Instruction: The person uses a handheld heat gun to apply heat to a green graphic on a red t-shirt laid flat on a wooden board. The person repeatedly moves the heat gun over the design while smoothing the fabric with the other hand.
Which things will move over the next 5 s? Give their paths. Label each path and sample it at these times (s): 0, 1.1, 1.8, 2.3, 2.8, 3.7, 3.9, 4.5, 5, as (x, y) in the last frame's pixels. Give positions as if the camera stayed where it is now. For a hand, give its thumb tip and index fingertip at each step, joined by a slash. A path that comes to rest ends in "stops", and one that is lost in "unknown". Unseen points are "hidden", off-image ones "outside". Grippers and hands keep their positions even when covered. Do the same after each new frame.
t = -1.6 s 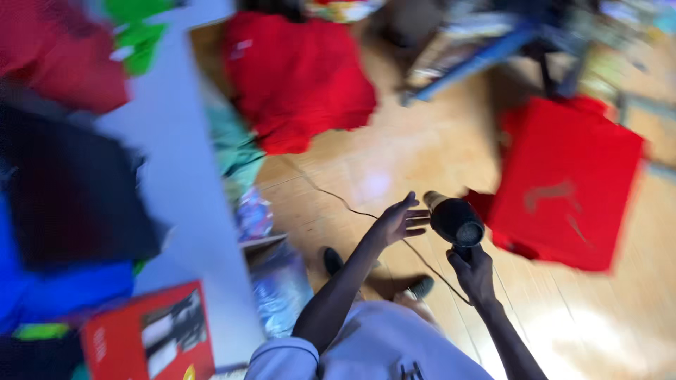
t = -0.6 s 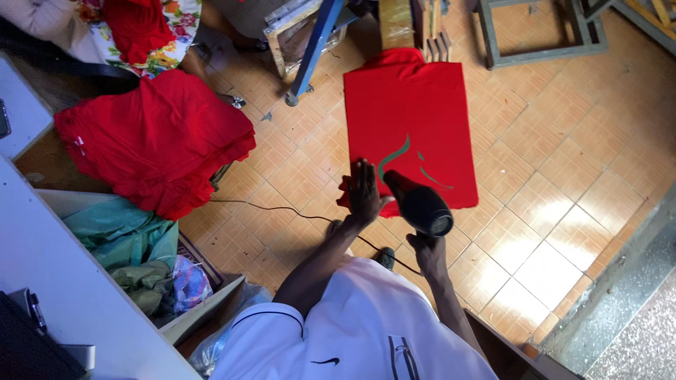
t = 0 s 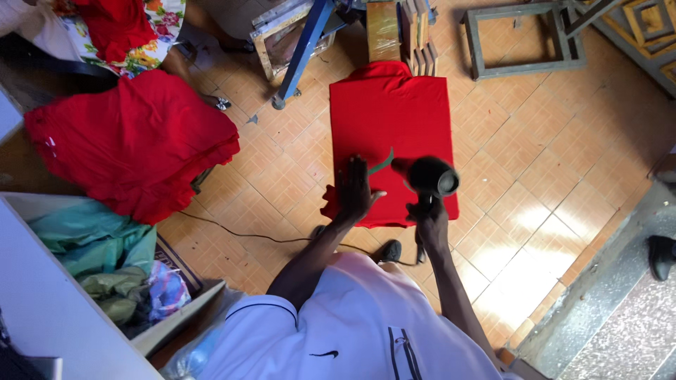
black handheld heat gun (hair dryer): (428, 177) (444, 201) (438, 197) (460, 207) (411, 167) (461, 200) (469, 203) (430, 165) (467, 214)
red t-shirt with green print on a board: (391, 146) (402, 147) (201, 84) hidden hidden hidden hidden hidden outside
red t-shirt with green print on a board: hidden hidden (569, 86) (410, 142) (400, 145) (396, 143) stops
blue rotary screen-printing press with wooden arms: (380, 23) (380, 23) (367, 21) (399, 24) (402, 30) stops
left hand: (382, 195)/(363, 159) (395, 204)/(380, 167) (379, 192)/(354, 166) (406, 215)/(394, 173) (379, 211)/(349, 176) (384, 212)/(360, 176) (386, 211)/(363, 175) (380, 207)/(361, 181) (386, 203)/(366, 176)
right hand: (410, 203)/(420, 198) (431, 234)/(439, 235) (421, 226)/(427, 222) (442, 236)/(452, 235) (421, 188)/(413, 186) (446, 229)/(456, 226) (451, 232)/(459, 227) (416, 195)/(427, 191) (447, 241)/(457, 241)

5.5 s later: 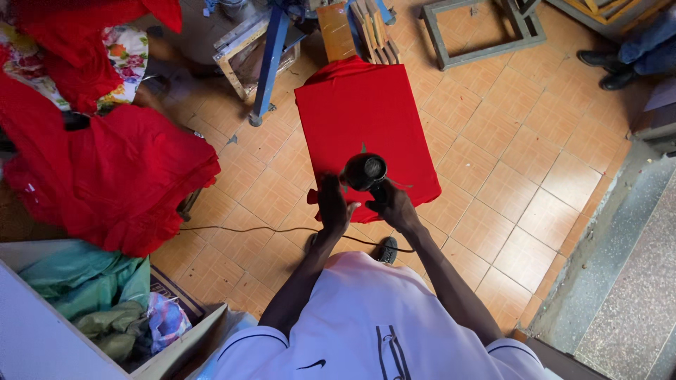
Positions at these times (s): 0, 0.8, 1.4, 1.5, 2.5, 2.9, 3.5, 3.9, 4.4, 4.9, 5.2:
black handheld heat gun (hair dryer): (363, 173) (382, 187) (422, 188) (421, 185) (401, 187) (375, 150) (343, 171) (369, 174) (406, 178) (397, 184) (377, 149)
red t-shirt with green print on a board: (365, 139) (366, 140) (338, 145) (309, 148) hidden hidden hidden hidden hidden hidden hidden
red t-shirt with green print on a board: hidden hidden hidden outside (345, 145) (334, 151) (331, 150) (334, 149) stops
blue rotary screen-printing press with wooden arms: (330, 19) (330, 19) (316, 11) (303, 17) (314, 33) (300, 38) stops
left hand: (359, 202)/(335, 176) (355, 201)/(330, 176) (360, 200)/(343, 177) (359, 199)/(340, 176) (362, 207)/(336, 177) (339, 209)/(302, 186) (336, 209)/(302, 188) (344, 207)/(314, 184) (349, 204)/(320, 181) (346, 204)/(313, 181) (347, 210)/(315, 185)
right hand: (363, 201)/(375, 195) (381, 217)/(391, 216) (408, 217)/(420, 219) (406, 216)/(419, 218) (392, 220)/(403, 221) (366, 179)/(377, 177) (343, 202)/(355, 194) (370, 203)/(381, 195) (396, 210)/(406, 208) (391, 216)/(402, 213) (370, 176)/(383, 170)

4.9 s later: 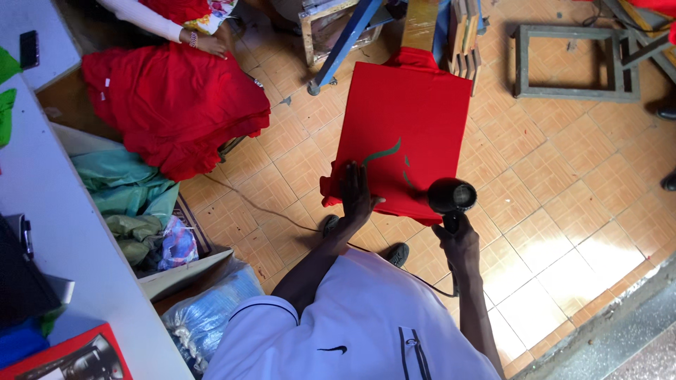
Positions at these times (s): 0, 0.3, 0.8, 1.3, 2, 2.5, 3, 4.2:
black handheld heat gun (hair dryer): (450, 196) (439, 156) (389, 172) (476, 206) (413, 177) (420, 169) (553, 216) (464, 177)
red t-shirt with green print on a board: (402, 139) (406, 139) (410, 142) (412, 139) (411, 142) (292, 100) outside hidden
red t-shirt with green print on a board: (655, 5) (655, 5) (655, 5) (655, 5) (655, 5) (655, 5) outside (445, 72)
blue rotary screen-printing press with wooden arms: (420, 17) (420, 17) (420, 17) (420, 17) (420, 17) (408, 17) outside outside
left hand: (386, 199)/(363, 166) (385, 205)/(364, 170) (380, 199)/(356, 166) (390, 203)/(372, 166) (387, 207)/(371, 172) (383, 200)/(362, 169) (444, 180)/(437, 142) (408, 170)/(392, 139)
right hand: (433, 225)/(445, 226) (423, 180)/(438, 178) (386, 198)/(396, 191) (453, 232)/(464, 232) (394, 206)/(406, 206) (402, 198)/(412, 198) (507, 223)/(516, 224) (437, 201)/(446, 198)

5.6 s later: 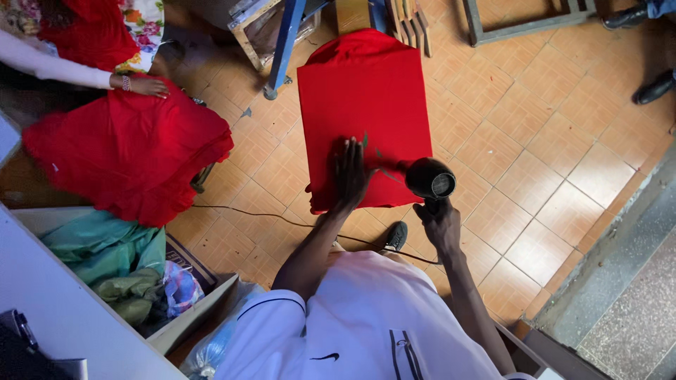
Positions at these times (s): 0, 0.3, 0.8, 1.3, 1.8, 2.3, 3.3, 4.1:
black handheld heat gun (hair dryer): (428, 179) (436, 177) (358, 162) (433, 184) (424, 168) (422, 186) (459, 198) (428, 113)
red t-shirt with green print on a board: outside outside outside outside outside outside (544, 72) (395, 125)
red t-shirt with green print on a board: (365, 125) (361, 128) (354, 138) (358, 136) (356, 135) (352, 132) (147, 47) hidden
blue rotary screen-printing press with wooden arms: (351, 11) (351, 11) (351, 11) (351, 11) (351, 11) (351, 11) outside (356, 18)
left hand: (381, 167)/(361, 143) (412, 186)/(403, 155) (318, 167)/(291, 158) (389, 193)/(379, 163) (369, 180)/(345, 155) (374, 146)/(346, 118) (383, 169)/(384, 169) (355, 159)/(351, 167)
right hand: (414, 207)/(430, 208) (421, 202)/(434, 207) (358, 191)/(372, 189) (418, 211)/(429, 210) (404, 196)/(416, 194) (406, 217)/(415, 215) (435, 223)/(442, 232) (417, 145)/(430, 141)

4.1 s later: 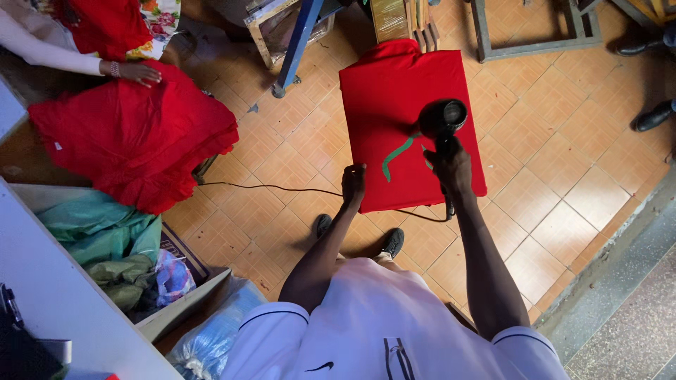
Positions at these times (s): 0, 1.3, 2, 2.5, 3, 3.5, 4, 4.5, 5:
black handheld heat gun (hair dryer): (440, 119) (454, 180) (457, 186) (385, 182) (423, 130) (400, 180) (504, 204) (498, 205) (407, 176)
red t-shirt with green print on a board: (412, 127) (403, 129) (404, 130) (397, 134) (391, 138) (396, 136) (399, 130) (411, 128) (403, 137)
left hand: (362, 160)/(357, 168) (421, 212)/(419, 177) (365, 169)/(339, 151) (339, 166)/(324, 160) (359, 176)/(350, 162) (361, 174)/(344, 159) (440, 217)/(442, 181) (380, 139)/(360, 118) (322, 186)/(312, 184)
right hand: (427, 150)/(441, 147) (435, 206)/(447, 206) (442, 212)/(458, 208) (380, 212)/(395, 211) (402, 160)/(416, 155) (391, 211)/(405, 211) (466, 221)/(476, 219) (465, 222)/(475, 223) (396, 205)/(403, 210)

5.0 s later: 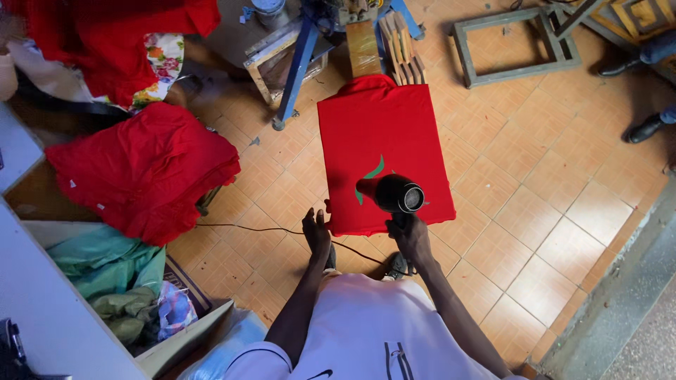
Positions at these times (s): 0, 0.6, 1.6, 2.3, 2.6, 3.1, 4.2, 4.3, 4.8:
black handheld heat gun (hair dryer): (396, 194) (416, 195) (436, 204) (372, 178) (382, 200) (469, 208) (371, 190) (378, 199) (416, 204)
red t-shirt with green print on a board: (384, 156) (309, 161) hidden hidden hidden hidden hidden hidden hidden
red t-shirt with green print on a board: hidden (595, 6) (406, 147) (377, 151) (373, 149) (374, 149) (371, 158) (371, 157) (374, 153)
blue rotary screen-printing press with wooden arms: (355, 17) (331, 17) (368, 45) (328, 33) stops
left hand: (319, 209)/(310, 208) (324, 193)/(307, 182) (400, 199)/(379, 179) (337, 189)/(335, 192) (345, 186)/(321, 176) (425, 243)/(430, 207) (316, 198)/(330, 202) (320, 200)/(332, 204) (328, 201)/(336, 210)
right hand: (388, 222)/(395, 227) (403, 219)/(410, 225) (419, 237)/(426, 229) (364, 209)/(373, 205) (381, 230)/(389, 226) (440, 228)/(449, 226) (363, 222)/(374, 220) (371, 229)/(383, 231) (403, 231)/(411, 226)

